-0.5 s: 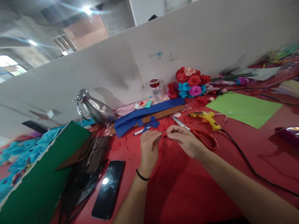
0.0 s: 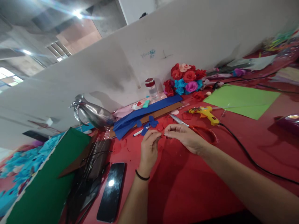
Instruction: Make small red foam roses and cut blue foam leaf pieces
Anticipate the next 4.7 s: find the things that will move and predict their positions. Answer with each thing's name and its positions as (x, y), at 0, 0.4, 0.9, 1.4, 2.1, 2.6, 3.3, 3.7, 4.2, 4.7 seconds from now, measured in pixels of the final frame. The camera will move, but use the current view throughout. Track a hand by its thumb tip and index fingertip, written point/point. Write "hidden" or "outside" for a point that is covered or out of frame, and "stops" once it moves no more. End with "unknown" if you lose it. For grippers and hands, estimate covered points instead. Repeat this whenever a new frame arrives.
right hand: (164, 134)/(166, 136) (165, 134)/(168, 135) (165, 134)/(168, 136) (167, 135)/(169, 135) (167, 132)/(170, 134) (166, 132)/(168, 136) (166, 138)/(169, 138) (166, 129)/(165, 129) (164, 134)/(167, 135) (165, 134)/(166, 133)

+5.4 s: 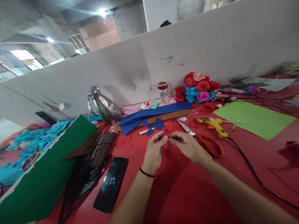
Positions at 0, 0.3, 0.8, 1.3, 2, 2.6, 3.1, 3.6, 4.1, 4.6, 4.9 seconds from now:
small red foam rose bud: (167, 134) (166, 134) (165, 136) (164, 139) (166, 137) (168, 136) (174, 140) hidden hidden hidden hidden
red foam petal piece: hidden hidden (158, 141) (154, 137) (154, 138) (158, 139) (146, 126) (143, 123) (155, 128) (158, 130) (160, 130)
left hand: (168, 137)/(164, 134) (162, 135)/(161, 134) (158, 131)/(161, 138) (153, 129)/(159, 134) (163, 137)/(164, 138) (169, 140)/(168, 139) (153, 129)/(151, 132) (147, 127)/(146, 134) (163, 133)/(161, 139) (168, 137)/(166, 140) (169, 138)/(168, 138)
right hand: (167, 139)/(167, 141) (168, 140)/(167, 142) (169, 141)/(167, 142) (172, 142)/(167, 145) (174, 141)/(167, 143) (170, 140)/(168, 142) (171, 141)/(167, 144) (171, 149)/(169, 153) (173, 135)/(174, 136) (171, 137)/(174, 138) (171, 136)/(172, 137)

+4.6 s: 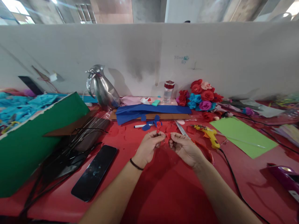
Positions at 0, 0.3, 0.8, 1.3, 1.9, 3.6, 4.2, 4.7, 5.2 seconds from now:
red foam petal piece: (158, 127) (160, 128) (156, 127) (156, 127) (154, 127) (151, 126) (156, 130) (148, 126) (139, 124)
small red foam petal: (168, 136) (168, 137) (166, 136) (168, 136) (167, 136) (162, 134) (168, 135) (162, 133) (157, 131)
left hand: (167, 136)/(164, 139) (168, 137)/(166, 137) (163, 140)/(162, 135) (165, 137)/(162, 136) (164, 135)/(160, 136) (158, 128)/(161, 134) (157, 129)/(166, 134) (157, 127)/(159, 132) (153, 129)/(151, 127)

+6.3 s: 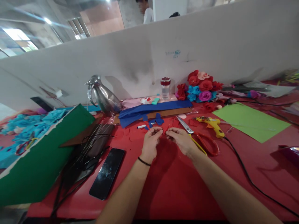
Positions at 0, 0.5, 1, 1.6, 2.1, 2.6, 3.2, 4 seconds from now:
red foam petal piece: (148, 126) (150, 126) (151, 126) (155, 129) (145, 127) (147, 125) stops
left hand: (164, 131)/(160, 130) (167, 132)/(165, 132) (165, 133)/(165, 131) (162, 135)/(164, 136) (159, 129)/(157, 131) (162, 131)/(159, 135) stops
right hand: (165, 133)/(167, 135) (167, 132)/(167, 134) (168, 132)/(167, 135) (167, 136)/(165, 138) (171, 131)/(172, 134) (166, 132)/(167, 134) (167, 131)/(168, 132) (165, 133)/(167, 134)

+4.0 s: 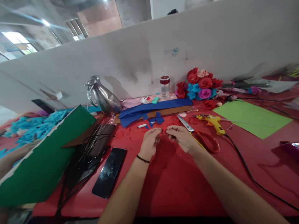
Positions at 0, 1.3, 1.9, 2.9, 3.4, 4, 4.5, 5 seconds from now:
red foam petal piece: (148, 126) (154, 126) (149, 125) (148, 126) (149, 125) (150, 124) (141, 123) (146, 124)
small red foam petal: (164, 130) (164, 132) (165, 130) (164, 130) (164, 130) (166, 130) (160, 125) (164, 130)
right hand: (165, 132)/(167, 132) (166, 129)/(169, 131) (168, 127)/(169, 129) (165, 133)/(166, 133) (165, 133)/(166, 133) (166, 131)/(168, 133) (173, 129)/(174, 132) (166, 128)/(166, 130)

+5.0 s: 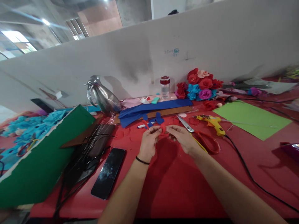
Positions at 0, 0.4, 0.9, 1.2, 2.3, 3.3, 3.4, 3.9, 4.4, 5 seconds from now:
yellow hot glue gun: (214, 122) (214, 122) (214, 122) (214, 122) (212, 120) (213, 137) (211, 141) (203, 147) (193, 150) (192, 149)
small red foam petal: (164, 130) (167, 132) (159, 130) (161, 131) (175, 148) (170, 145) stops
left hand: (163, 130)/(160, 129) (167, 132)/(165, 130) (159, 128)/(156, 128) (161, 126)/(161, 129) (172, 146)/(171, 146) (168, 143)/(167, 144) (168, 143)/(168, 144) (168, 143)/(168, 144) (168, 144)/(169, 145) (168, 146)/(169, 146)
right hand: (166, 128)/(166, 131) (166, 132)/(167, 135) (162, 170)/(159, 168) (163, 137)/(166, 138) (212, 127)/(217, 127) (201, 147)/(208, 154) (200, 151)/(207, 158) (196, 157)/(197, 156) (189, 158)/(186, 153) (186, 156)/(186, 148)

